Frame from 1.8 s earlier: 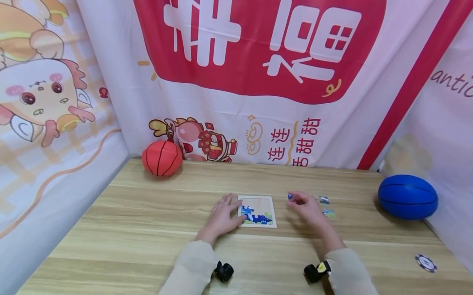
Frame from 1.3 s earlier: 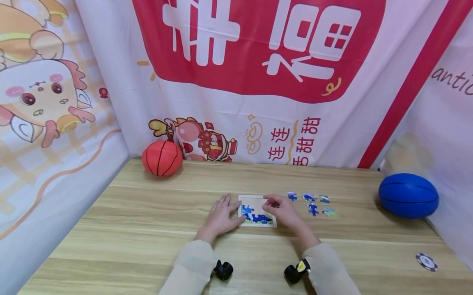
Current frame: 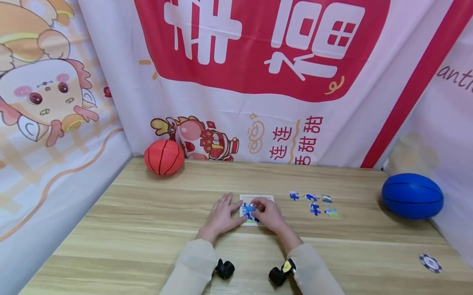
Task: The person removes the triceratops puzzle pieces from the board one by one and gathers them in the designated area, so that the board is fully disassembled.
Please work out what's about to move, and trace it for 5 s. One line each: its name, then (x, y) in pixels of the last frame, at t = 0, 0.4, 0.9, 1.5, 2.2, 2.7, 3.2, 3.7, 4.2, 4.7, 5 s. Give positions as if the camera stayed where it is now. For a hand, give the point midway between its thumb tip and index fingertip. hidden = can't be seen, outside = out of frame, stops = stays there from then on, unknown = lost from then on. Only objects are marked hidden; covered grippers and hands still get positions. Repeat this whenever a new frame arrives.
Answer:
light blue puzzle piece: (248, 209) (249, 208) (263, 202) (301, 198) (300, 207) stops
right hand: (248, 207) (247, 207) (261, 202) (300, 200) (298, 206) (297, 206) (297, 206) (298, 202) (280, 208) (267, 217) (266, 218)

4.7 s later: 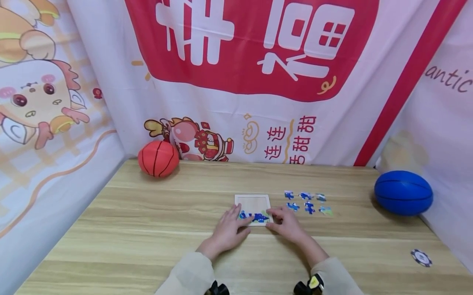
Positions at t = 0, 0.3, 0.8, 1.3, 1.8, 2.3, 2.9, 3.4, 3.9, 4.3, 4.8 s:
blue and green corner puzzle piece: (263, 217) (263, 217) (263, 217) (263, 216) (263, 215) (288, 209) (326, 214) (336, 223) (333, 227) stops
right hand: (262, 217) (261, 218) (262, 218) (263, 216) (263, 214) (286, 208) (325, 214) (336, 223) (331, 225) (330, 225) (331, 219)

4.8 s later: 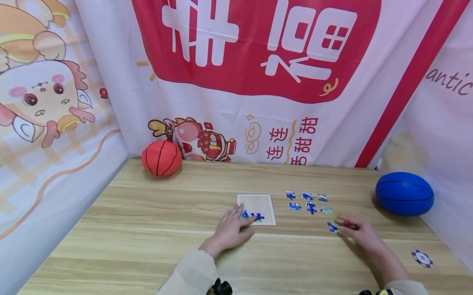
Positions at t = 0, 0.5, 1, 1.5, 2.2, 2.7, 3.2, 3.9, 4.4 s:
right hand: (332, 219) (305, 206) (268, 207) (255, 216) stops

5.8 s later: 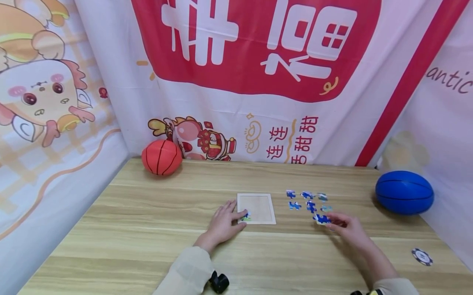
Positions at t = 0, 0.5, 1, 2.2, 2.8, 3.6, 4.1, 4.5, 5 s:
blue and green patterned puzzle piece: (246, 217) (246, 217) (246, 217) (246, 217) (246, 217) (246, 217) (245, 214) (246, 214) (259, 210)
right hand: (321, 219) (316, 221) (316, 222) (282, 205) (250, 211) (245, 216) (245, 214) (244, 215) (257, 209)

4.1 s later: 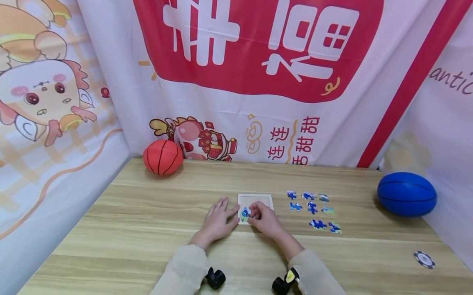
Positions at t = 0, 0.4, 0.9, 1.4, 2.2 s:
blue and green patterned puzzle piece: (245, 215) (246, 215) (260, 211) (294, 210) hidden
right hand: (245, 214) (244, 215) (258, 210) (291, 209) unknown

